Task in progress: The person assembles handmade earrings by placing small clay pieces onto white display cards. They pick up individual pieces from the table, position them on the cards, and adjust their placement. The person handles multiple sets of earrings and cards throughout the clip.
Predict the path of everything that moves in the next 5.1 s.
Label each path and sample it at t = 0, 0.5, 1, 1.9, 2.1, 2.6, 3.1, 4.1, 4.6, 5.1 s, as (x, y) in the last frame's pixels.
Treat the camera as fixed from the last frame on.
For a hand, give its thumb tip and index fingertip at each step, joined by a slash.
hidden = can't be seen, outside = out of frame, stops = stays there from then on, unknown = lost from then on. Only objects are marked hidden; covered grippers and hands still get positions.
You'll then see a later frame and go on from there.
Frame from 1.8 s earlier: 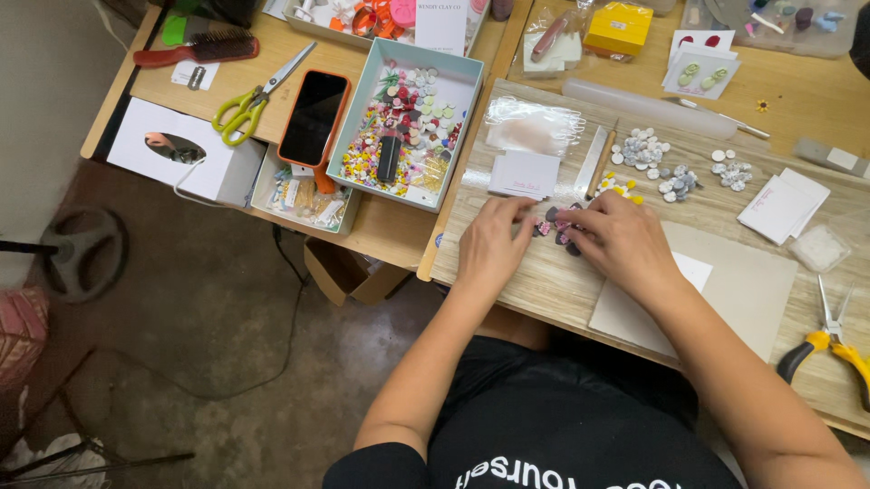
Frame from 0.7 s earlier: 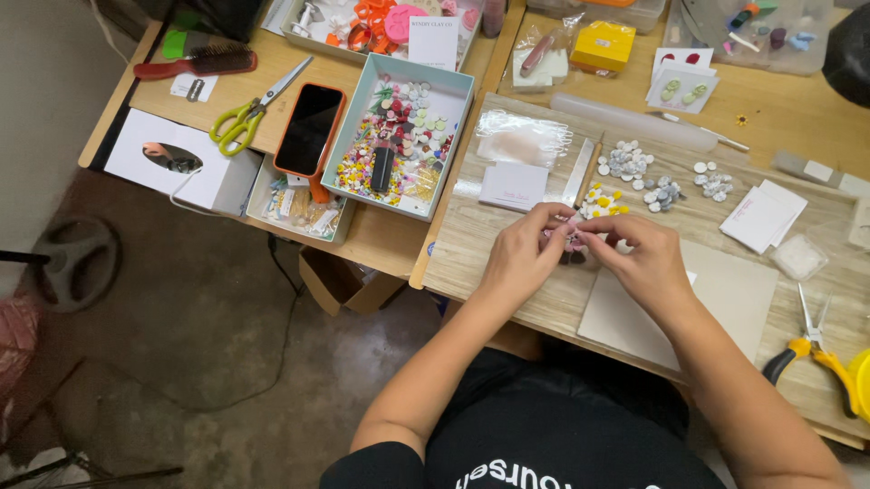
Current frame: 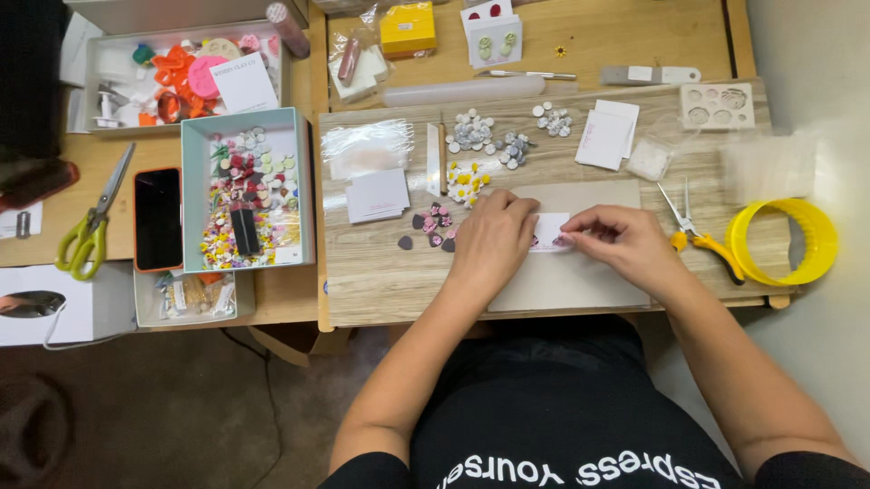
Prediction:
white earring display card: (545, 231) (537, 234) (530, 211) (547, 218) (553, 227) (552, 226) (551, 228) (571, 235) (563, 243) (559, 238)
pink and black clay earring: (534, 242) (531, 248) (521, 223) (536, 224) (542, 233) (535, 232) (535, 234) (556, 239) (548, 247) (545, 242)
left hand: (533, 217)/(536, 209) (523, 223)/(515, 207) (522, 229)/(510, 224) (527, 216)/(523, 205) (535, 226)/(532, 215) (527, 228)/(525, 221) (526, 227)/(522, 221) (551, 230)/(546, 220) (547, 237)/(544, 226) (543, 232)/(544, 221)
right hand: (569, 236)/(567, 228) (563, 249)/(561, 241) (581, 229)/(577, 221) (599, 172)/(599, 167) (620, 159)/(621, 153) (643, 166)/(646, 163) (644, 166)/(650, 169) (587, 195)/(593, 193) (558, 213)/(564, 211) (554, 209)/(559, 210)

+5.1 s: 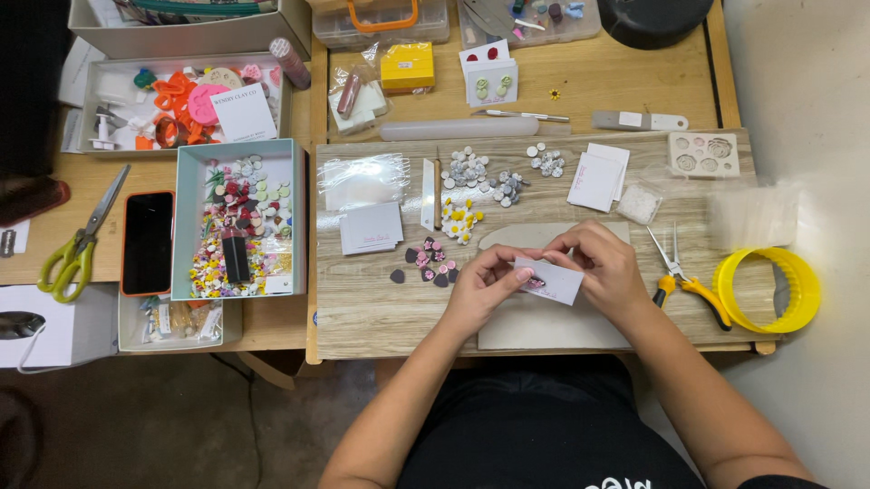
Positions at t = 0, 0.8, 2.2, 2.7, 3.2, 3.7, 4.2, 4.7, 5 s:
white earring display card: (549, 280) (544, 279) (559, 292) (558, 294) (556, 296) (557, 295) (553, 297) stops
pink and black clay earring: (536, 281) (532, 282) (545, 296) (544, 298) (545, 300) (545, 301) (540, 297) stops
left hand: (534, 271)/(535, 260) (532, 273)/(532, 262) (536, 289)/(535, 278) (533, 289)/(532, 279) (534, 290)/(533, 280) (535, 290)/(534, 280) (533, 286)/(530, 265) (529, 285)/(520, 271) (529, 284)/(520, 273)
right hand: (545, 249)/(550, 250) (546, 250)/(548, 246) (540, 273)/(540, 272) (540, 277)/(539, 275) (540, 274)/(538, 273) (542, 276)/(539, 274) (543, 276)/(541, 276) (538, 272)/(533, 274) (540, 271)/(534, 276)

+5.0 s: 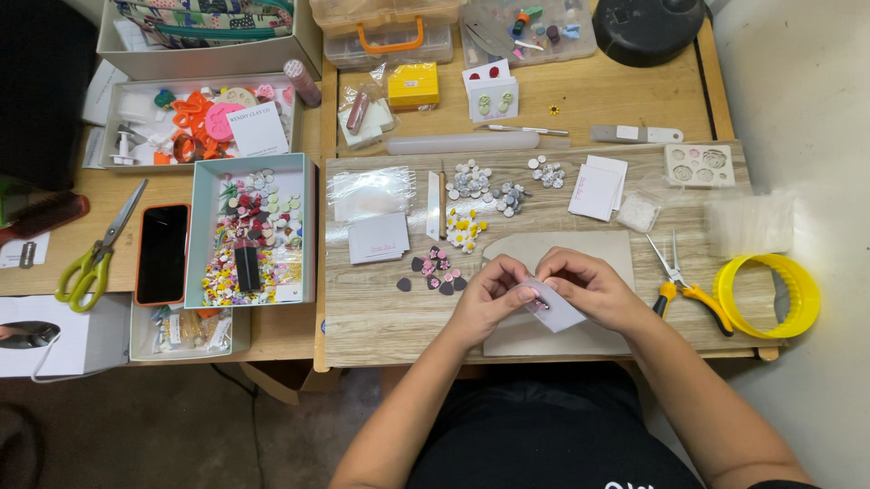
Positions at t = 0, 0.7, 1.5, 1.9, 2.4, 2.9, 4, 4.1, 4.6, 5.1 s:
white earring display card: (552, 304) (550, 302) (541, 296) (513, 276) (507, 254) (507, 249) (527, 256) (529, 258) (524, 253) (527, 261)
pink and black clay earring: (541, 303) (541, 302) (531, 299) (504, 273) (495, 256) (488, 251) (508, 260) (509, 262) (506, 258) (501, 267)
pink and black clay earring: hidden hidden hidden (566, 274) (565, 275) (549, 290) (538, 264) (539, 265) (539, 259) (542, 267)
left hand: (533, 293)/(524, 282) (530, 290)/(523, 281) (525, 287)/(518, 282) (499, 252)/(499, 251) (490, 252)/(491, 229) (478, 248)/(490, 223) (496, 258)/(511, 232) (497, 259)/(510, 233) (492, 256)/(505, 226) (514, 255)/(516, 234)
right hand: (544, 279)/(538, 284) (541, 279)/(537, 282) (543, 277)/(537, 277) (569, 261)/(563, 253) (571, 270)/(570, 264) (554, 292)/(552, 285) (547, 261)/(559, 236) (546, 261)/(561, 227) (553, 256)/(550, 238) (554, 260)/(552, 243)

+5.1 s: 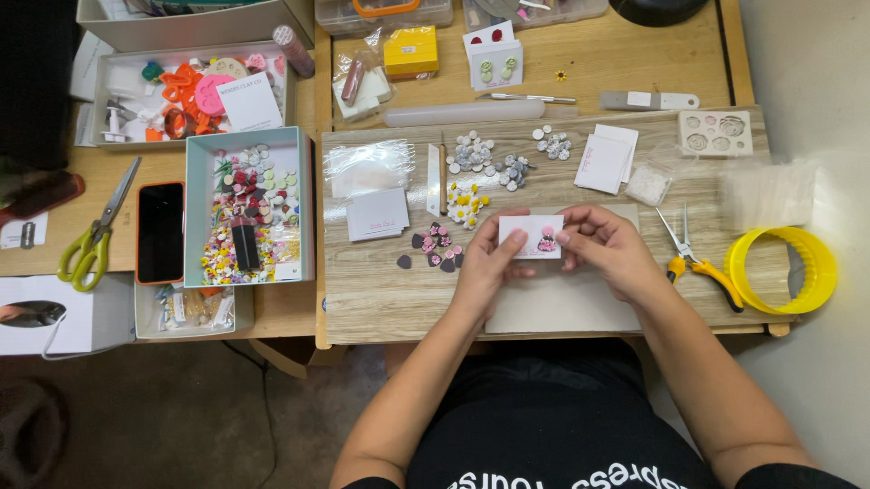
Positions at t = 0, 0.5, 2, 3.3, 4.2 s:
white earring display card: (531, 236) (516, 250) (572, 248) (527, 277) (534, 283)
pink and black clay earring: (504, 242) (499, 252) hidden (507, 277) hidden
pink and black clay earring: (546, 242) (531, 257) (586, 258) (541, 287) hidden
left hand: (517, 229)/(520, 207) (534, 247)/(526, 235) (585, 245)/(582, 239) (546, 276)/(542, 267) (553, 291)/(550, 282)
right hand: (560, 234)/(558, 217) (569, 220)/(567, 207) (662, 183)/(666, 180) (557, 238)/(556, 237) (558, 273)/(554, 277)

